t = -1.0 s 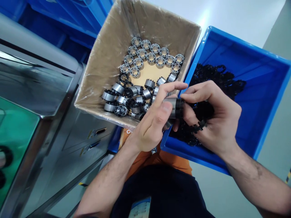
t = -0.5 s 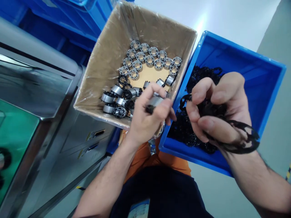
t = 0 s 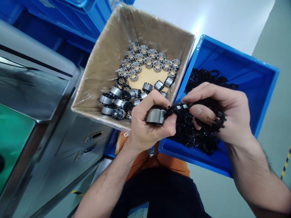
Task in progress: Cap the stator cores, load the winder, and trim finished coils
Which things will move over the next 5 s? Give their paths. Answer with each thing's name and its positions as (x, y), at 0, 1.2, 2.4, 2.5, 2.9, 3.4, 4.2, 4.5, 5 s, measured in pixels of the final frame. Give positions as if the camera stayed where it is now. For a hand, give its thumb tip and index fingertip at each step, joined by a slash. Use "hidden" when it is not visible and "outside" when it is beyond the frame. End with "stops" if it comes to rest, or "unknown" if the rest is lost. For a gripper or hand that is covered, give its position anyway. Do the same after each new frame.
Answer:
silver stator core: (156, 116) (150, 94) hidden hidden hidden hidden hidden hidden hidden
silver stator core: hidden hidden (155, 110) (156, 109) (162, 108) (163, 109) (160, 96) (165, 103) (170, 109)
bunch of black plastic end caps: (209, 114) (203, 97) (201, 110) (200, 110) (188, 115) (188, 116) (190, 111) (189, 112) (187, 118)
left hand: (185, 118)/(168, 115) (169, 105)/(161, 91) (175, 107)/(169, 101) unknown
right hand: (184, 112)/(184, 101) (182, 106)/(184, 86) (174, 123)/(188, 106) (171, 121)/(184, 100) (162, 124)/(166, 108) (161, 126)/(165, 109) (172, 112)/(180, 97) (176, 109)/(177, 103) (177, 109)/(174, 112)

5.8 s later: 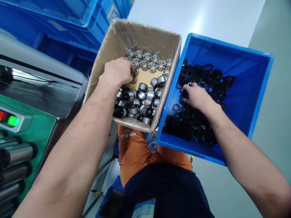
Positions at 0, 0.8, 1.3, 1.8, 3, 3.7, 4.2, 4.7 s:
silver stator core: (133, 78) (149, 84) (141, 95) (143, 99) (134, 101) (146, 98) (145, 97) hidden
silver stator core: (135, 71) (148, 98) (142, 109) (144, 112) hidden (145, 112) (130, 94) (119, 82)
bunch of black plastic end caps: hidden (187, 92) (182, 91) (168, 105) (172, 103) (171, 104) (173, 105) (182, 97)
left hand: (142, 74)/(134, 72) (146, 73)/(153, 82) (134, 77)/(154, 92) (144, 98)/(159, 86) (117, 76)/(144, 96) (140, 83)/(158, 91) (154, 93)/(156, 84) (138, 80)/(127, 64)
right hand: (184, 98)/(181, 91) (185, 98)/(185, 90) (165, 101)/(173, 81) (156, 112)/(150, 93) (156, 113)/(157, 85) (155, 111)/(152, 90) (155, 104)/(152, 89) (168, 98)/(182, 96)

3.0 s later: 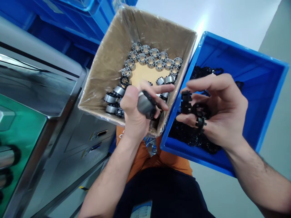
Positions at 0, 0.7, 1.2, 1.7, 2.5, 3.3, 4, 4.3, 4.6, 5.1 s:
silver stator core: (146, 104) (161, 101) (161, 100) hidden hidden hidden hidden hidden hidden hidden
silver stator core: hidden (158, 117) (141, 95) (128, 79) (165, 103) (153, 103) (164, 100) (167, 102) (171, 104) (171, 105)
bunch of black plastic end caps: (197, 111) (192, 111) (192, 112) (197, 102) (188, 108) (201, 91) (178, 105) stops
left hand: (132, 73)/(157, 98) (157, 84)/(172, 94) (171, 96)/(171, 86) (150, 79)/(138, 61) (164, 90)/(178, 87) (141, 77)/(171, 98) (160, 85)/(173, 96) (164, 90)/(178, 94) (170, 90)/(179, 97) (171, 96)/(183, 94)
right hand: (172, 120)/(183, 89) (169, 116)/(172, 94) (168, 108)/(168, 92) (181, 102)/(197, 101) (175, 104)/(176, 99) (184, 97)/(188, 77) (174, 103)/(174, 95) (176, 100)/(175, 96) (179, 99)/(180, 102) (174, 103)/(179, 106)

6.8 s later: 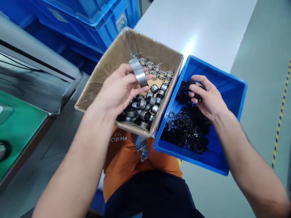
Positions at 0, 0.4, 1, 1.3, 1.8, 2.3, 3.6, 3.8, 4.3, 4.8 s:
silver stator core: (135, 65) (148, 101) (156, 106) (156, 107) (157, 106) (149, 109) (157, 106) (155, 108) hidden hidden
silver stator core: (141, 79) (141, 114) (148, 115) (149, 116) hidden hidden hidden hidden (137, 101) (149, 103)
bunch of black plastic end caps: (196, 92) (175, 105) (176, 108) (176, 108) (177, 108) (180, 106) (179, 109) (178, 113) (172, 111) (190, 98)
left hand: (144, 71)/(141, 68) (144, 78)/(157, 92) (155, 97)/(168, 97) (156, 97)/(168, 98) (160, 100)/(168, 97) (164, 107)/(164, 111) (156, 96)/(169, 96) (165, 107)/(169, 98) (152, 101)/(141, 80) (153, 82)/(158, 98)
right hand: (186, 86)/(190, 78) (162, 103)/(161, 94) (163, 103)/(161, 103) (163, 104)/(161, 104) (162, 104)/(167, 107) (178, 96)/(172, 90) (165, 104)/(163, 104) (164, 104)/(161, 104) (169, 116)/(171, 111) (178, 98)/(183, 94)

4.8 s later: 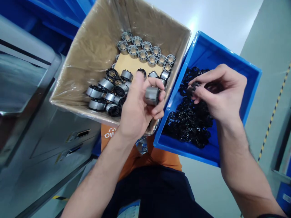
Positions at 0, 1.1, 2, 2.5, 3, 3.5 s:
silver stator core: (152, 96) hidden (158, 89) (161, 98) (158, 101) hidden
bunch of black plastic end caps: (200, 88) (170, 107) (172, 96) (168, 98) (167, 102) hidden
right hand: (185, 88)/(192, 83) (170, 108)/(167, 109) (177, 107)/(168, 96) (165, 111)/(169, 91) (160, 112)/(163, 96) (163, 104)/(158, 95)

